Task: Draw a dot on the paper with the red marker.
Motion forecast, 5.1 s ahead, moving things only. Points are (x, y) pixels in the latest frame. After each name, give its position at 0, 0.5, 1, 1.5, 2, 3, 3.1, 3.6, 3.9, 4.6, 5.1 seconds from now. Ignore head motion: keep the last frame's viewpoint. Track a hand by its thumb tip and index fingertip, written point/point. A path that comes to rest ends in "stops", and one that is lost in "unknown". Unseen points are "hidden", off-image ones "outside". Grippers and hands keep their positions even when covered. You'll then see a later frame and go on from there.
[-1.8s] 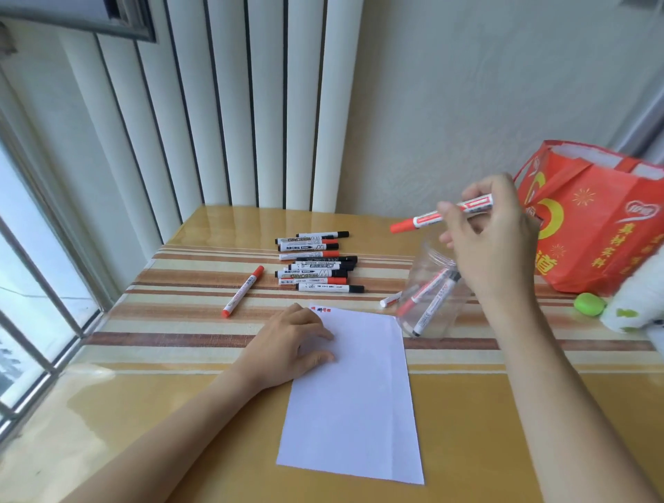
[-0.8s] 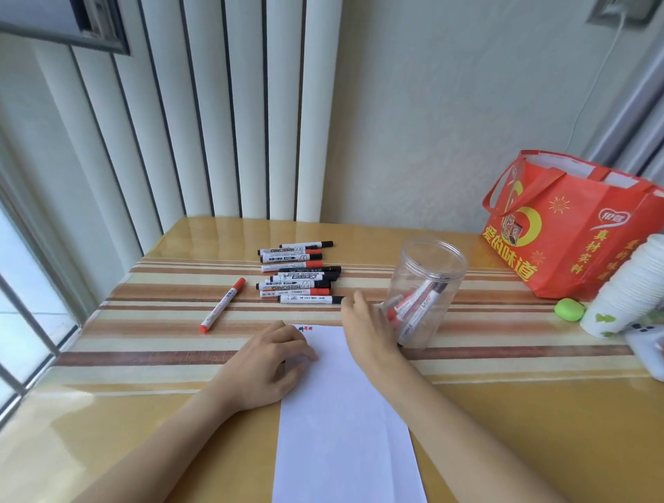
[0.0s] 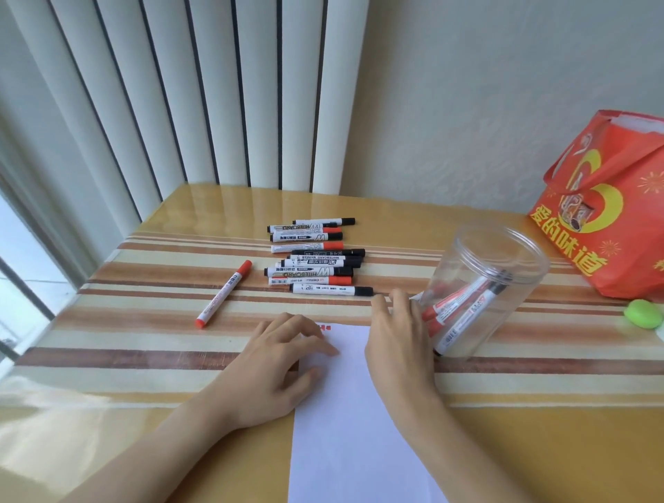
red-capped marker with white end: (415, 299) (349, 307) (332, 328) (337, 350) (377, 325) (379, 317) (379, 318) (371, 321) stops
left hand: (314, 368)/(338, 353) (304, 347)/(324, 316) (315, 334)/(308, 342) (313, 331)/(300, 348) (294, 324)/(296, 323) (318, 348)/(316, 314) stops
right hand: (397, 337)/(381, 325) (353, 301)/(345, 289) (331, 331)/(328, 322) (313, 345)/(322, 340) (366, 308)/(352, 299) (356, 313)/(361, 316) (355, 317)/(364, 321) (349, 319)/(357, 322) stops

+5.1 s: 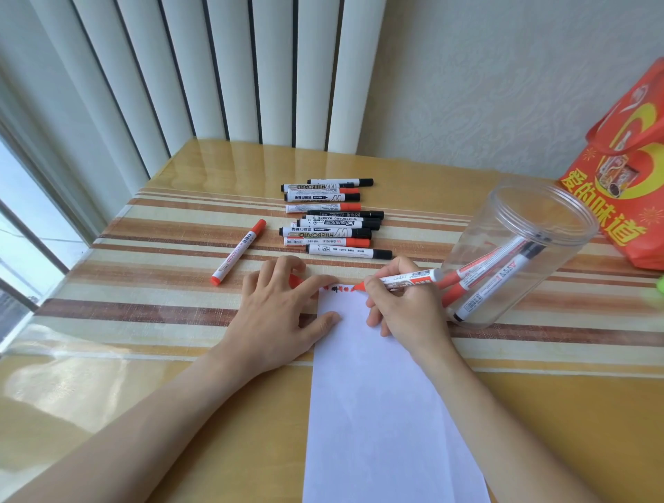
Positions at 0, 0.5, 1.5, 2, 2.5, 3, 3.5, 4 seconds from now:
red-capped marker with white end: (399, 281) (412, 278) (366, 291) (363, 296) (373, 237) (546, 181) (498, 256) (489, 271)
red-capped marker with red end: (239, 252) (239, 252) (239, 252) (239, 252) (239, 252) (239, 252) (242, 246) (293, 275)
left hand: (337, 311)/(335, 279) (292, 290)/(302, 281) (315, 292)/(324, 287) (312, 298)/(313, 303) (329, 291)/(321, 261) (322, 310)/(329, 301) (237, 289)/(225, 260) (301, 292)/(306, 281)
right hand: (371, 282)/(378, 286) (381, 278)/(385, 283) (363, 290)/(357, 284) (353, 292)/(358, 301) (400, 221)/(411, 218) (612, 130)/(594, 140) (533, 182)/(529, 210) (333, 291)/(314, 294)

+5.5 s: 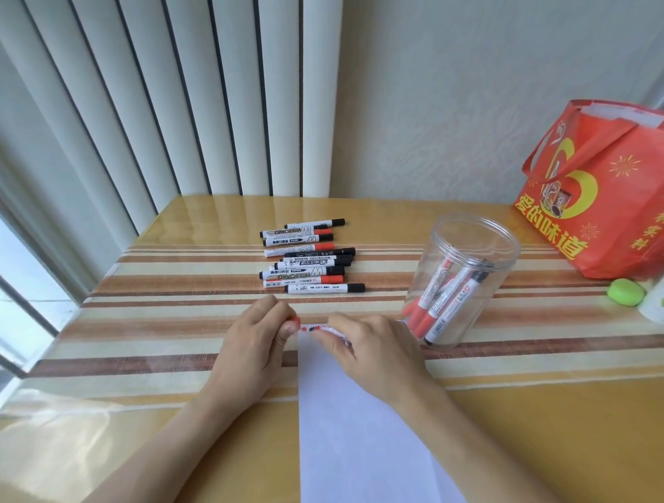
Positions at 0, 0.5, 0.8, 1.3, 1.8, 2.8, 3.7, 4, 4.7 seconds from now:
red-capped marker with red end: (332, 333) (346, 316) (375, 298) (378, 316) (373, 318) (376, 318) (382, 317) (383, 314) (343, 331)
left hand: (291, 314)/(289, 327) (292, 330)/(288, 312) (316, 348)/(305, 308) (316, 347)/(311, 317) (316, 348)/(313, 321) (316, 348)/(316, 309) (282, 330)/(294, 304) (270, 326)/(280, 321) (299, 330)/(307, 324)
right hand: (315, 332)/(343, 340) (361, 305)/(343, 289) (351, 297)/(346, 311) (352, 313)/(358, 317) (347, 317)/(354, 323) (350, 318)/(356, 323) (356, 317)/(361, 323) (355, 312)/(362, 318) (323, 323)/(320, 325)

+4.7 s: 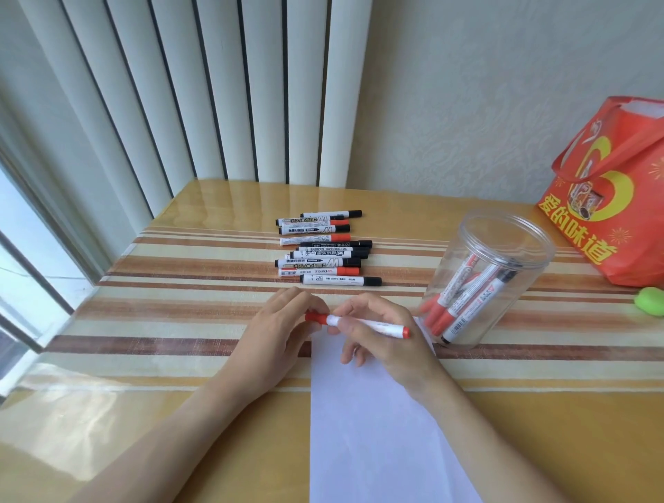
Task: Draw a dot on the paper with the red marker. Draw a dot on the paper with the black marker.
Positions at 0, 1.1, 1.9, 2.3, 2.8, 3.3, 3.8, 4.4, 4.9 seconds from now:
red-capped marker with red end: (359, 325) (357, 307) (471, 267) (462, 275) (448, 286) stops
black-capped white marker: (340, 280) (340, 280) (340, 280) (340, 280) (338, 284) (356, 300) (345, 329) (364, 313) (376, 295)
thick red-capped whiteboard marker: (319, 272) (319, 272) (319, 272) (319, 272) (319, 272) (316, 295) (318, 306) stops
left hand: (314, 321)/(323, 315) (322, 318)/(328, 304) (314, 327)/(318, 317) (310, 325)/(315, 316) (298, 312)/(309, 293) (312, 310)/(316, 315) (331, 321)/(332, 332) (318, 306)/(314, 313) (306, 317)/(313, 309)
right hand: (340, 315)/(338, 318) (354, 300)/(356, 310) (486, 219)/(490, 243) (445, 214)/(436, 220) (361, 284)/(359, 283) (353, 296)/(360, 294) (333, 334)/(339, 337) (347, 311)/(360, 322) (394, 283)/(388, 285)

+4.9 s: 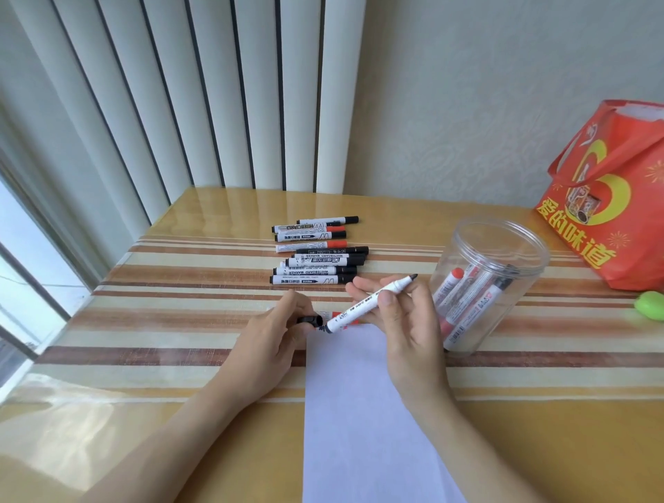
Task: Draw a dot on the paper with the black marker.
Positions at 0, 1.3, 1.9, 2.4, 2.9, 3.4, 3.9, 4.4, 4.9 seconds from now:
black-capped white marker: (369, 303) (345, 314) (395, 306) (394, 328) (406, 327) (411, 316) (410, 315) (402, 315) (399, 315)
thick red-capped whiteboard marker: (316, 316) (316, 316) (317, 288) stops
left hand: (301, 325)/(308, 317) (322, 342)/(311, 334) (320, 345)/(325, 316) (329, 351)/(326, 312) (329, 353)/(321, 300) (326, 355)/(319, 297) (324, 355)/(326, 319) (329, 363)/(326, 322) (327, 365)/(327, 320)
right hand: (388, 291)/(381, 292) (378, 297)/(369, 270) (362, 304)/(355, 318) (353, 320)/(358, 316) (357, 315)/(370, 316) (365, 314)/(374, 319) (361, 314)/(373, 319) (357, 317)/(369, 323) (354, 319)/(366, 324)

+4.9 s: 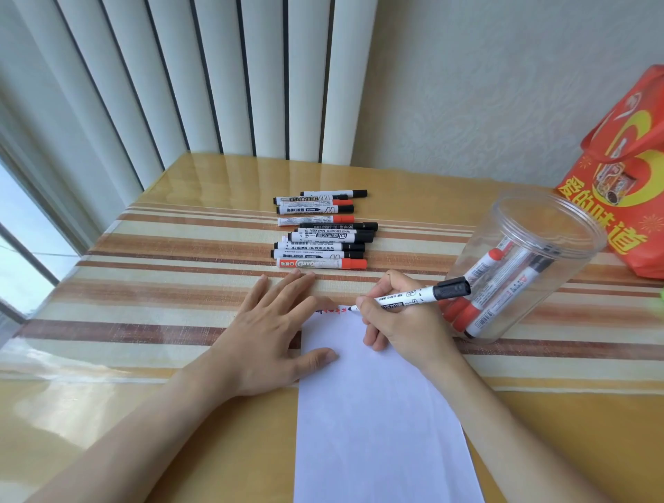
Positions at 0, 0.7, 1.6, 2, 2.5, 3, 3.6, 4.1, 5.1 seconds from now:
black-capped white marker: (411, 298) (409, 297) (412, 295) (415, 294) (372, 310) (374, 284) (384, 300) (351, 301) (363, 282)
left hand: (332, 349)/(332, 300) (333, 350)/(332, 301) (333, 351)/(333, 303) (333, 351)/(333, 303) (322, 299)/(323, 309) (343, 318)/(319, 349) (318, 297)/(306, 303) (321, 302)/(313, 302) (318, 301)/(318, 294)
right hand: (361, 301)/(375, 306) (363, 301)/(376, 306) (364, 300)/(376, 306) (366, 300)/(377, 306) (367, 297)/(374, 278) (333, 303)/(355, 295) (395, 286)/(391, 298) (362, 295)/(363, 301) (382, 274)/(391, 266)

